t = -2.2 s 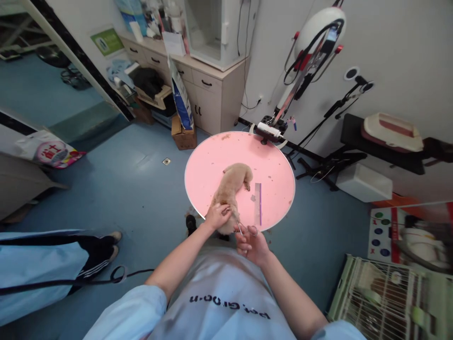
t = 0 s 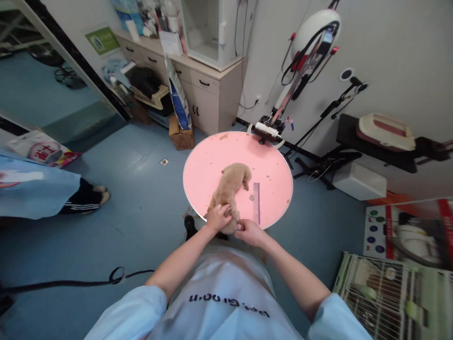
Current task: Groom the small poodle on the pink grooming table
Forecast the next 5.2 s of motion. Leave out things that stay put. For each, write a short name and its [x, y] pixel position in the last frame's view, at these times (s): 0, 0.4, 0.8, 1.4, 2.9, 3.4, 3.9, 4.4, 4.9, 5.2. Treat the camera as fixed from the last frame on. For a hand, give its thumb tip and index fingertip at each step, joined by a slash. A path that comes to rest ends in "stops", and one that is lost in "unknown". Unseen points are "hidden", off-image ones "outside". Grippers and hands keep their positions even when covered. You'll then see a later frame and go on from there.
metal grooming scissors: [236, 227] [237, 232] [236, 230] [237, 231] [238, 204] [234, 201] [237, 202] [248, 200] [241, 227] [241, 223]
right hand: [238, 235]/[238, 234] [239, 242]/[235, 239] [236, 238]/[236, 236] [240, 242]/[235, 239] [232, 211]/[231, 209] [230, 208]/[229, 209] [232, 207]/[232, 210] [241, 204]/[240, 208] [244, 239]/[238, 233] [240, 231]/[238, 230]

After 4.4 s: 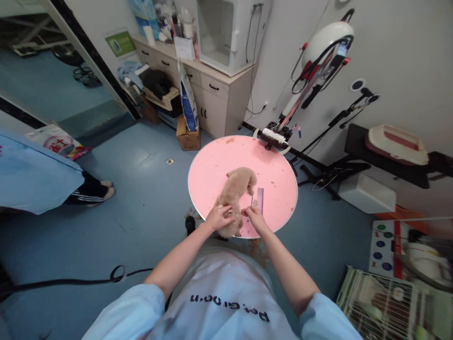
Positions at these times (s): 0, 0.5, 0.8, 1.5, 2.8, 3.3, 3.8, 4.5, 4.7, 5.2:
metal grooming scissors: [251, 205] [243, 232] [243, 229] [242, 229] [244, 206] [305, 232] [290, 227] [240, 207] [241, 209] [245, 210]
left hand: [234, 218]/[233, 206] [234, 216]/[234, 208] [234, 218]/[235, 210] [234, 218]/[235, 211] [236, 212]/[235, 206] [235, 213]/[234, 207] [238, 214]/[236, 207] [233, 218]/[226, 196] [230, 209]/[228, 199] [232, 213]/[230, 208]
right hand: [244, 209]/[243, 213] [246, 245]/[240, 239] [242, 237]/[240, 236] [242, 237]/[239, 235] [237, 214]/[238, 215] [297, 232]/[295, 234] [285, 228]/[285, 235] [230, 215]/[227, 208] [228, 213]/[226, 209] [231, 216]/[228, 211]

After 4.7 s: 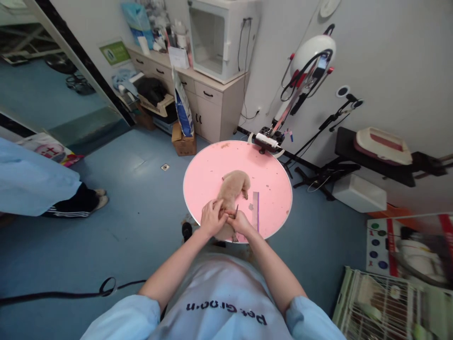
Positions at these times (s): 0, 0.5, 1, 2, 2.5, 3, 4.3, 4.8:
metal grooming scissors: [236, 212] [241, 214] [242, 239] [237, 238] stops
left hand: [226, 214]/[223, 203] [228, 217]/[226, 212] [232, 221]/[229, 216] [230, 223]/[227, 221] [229, 223]/[227, 220] [228, 224]/[226, 220] stops
right hand: [224, 217]/[222, 213] [226, 220]/[224, 215] [240, 250]/[235, 242] [239, 246]/[237, 249] [236, 245]/[235, 247] [235, 246]/[234, 248] [233, 237]/[228, 236] [232, 237]/[225, 237]

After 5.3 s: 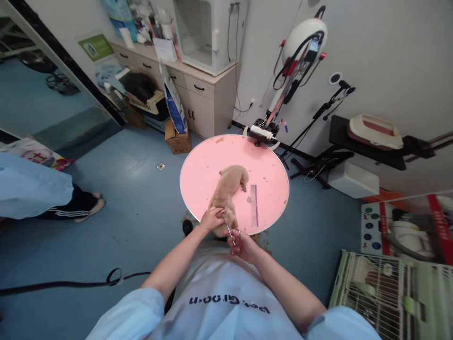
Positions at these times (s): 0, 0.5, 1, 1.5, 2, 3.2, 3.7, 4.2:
metal grooming scissors: [230, 232] [239, 231] [231, 231] [230, 233] [231, 232] [236, 233] [242, 232] [234, 227]
right hand: [231, 232]/[225, 233] [238, 233]/[233, 231] [229, 226]/[223, 228] [229, 229]/[223, 231] [230, 229]/[225, 229] [232, 237]/[230, 233] [238, 235]/[236, 233] [232, 233]/[234, 233]

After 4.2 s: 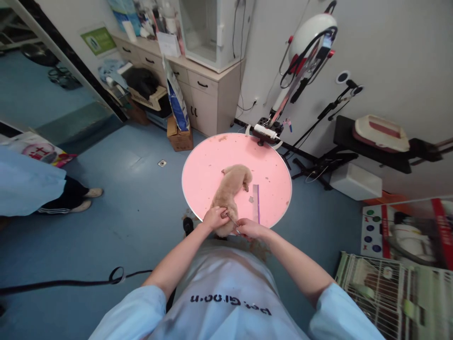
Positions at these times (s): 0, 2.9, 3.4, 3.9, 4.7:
metal grooming scissors: [236, 228] [236, 237] [233, 234] [230, 230] [228, 224]
left hand: [228, 217]/[227, 215] [226, 219]/[227, 213] [226, 219]/[225, 215] [226, 220]/[225, 215] [223, 209]/[228, 211]
right hand: [234, 233]/[236, 234] [236, 249]/[235, 243] unknown

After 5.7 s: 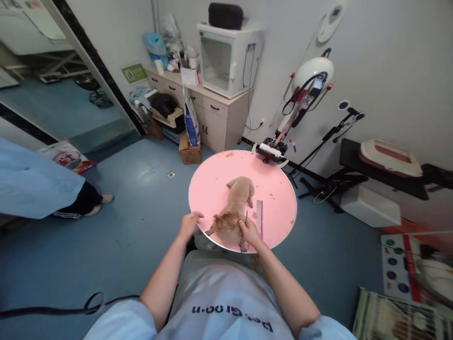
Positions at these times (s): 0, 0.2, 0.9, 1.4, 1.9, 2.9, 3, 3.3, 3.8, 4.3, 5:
metal grooming scissors: [246, 219] [245, 219] [243, 210] [251, 209] [240, 208] [247, 216] [248, 217] [244, 228] stops
small apricot poodle: [236, 202] [236, 203] [237, 193] [237, 192] [238, 191] [236, 194] stops
right hand: [240, 219]/[238, 222] [238, 219]/[237, 224] [233, 211]/[234, 219] [243, 209]/[243, 211] [239, 213]/[237, 214] unknown

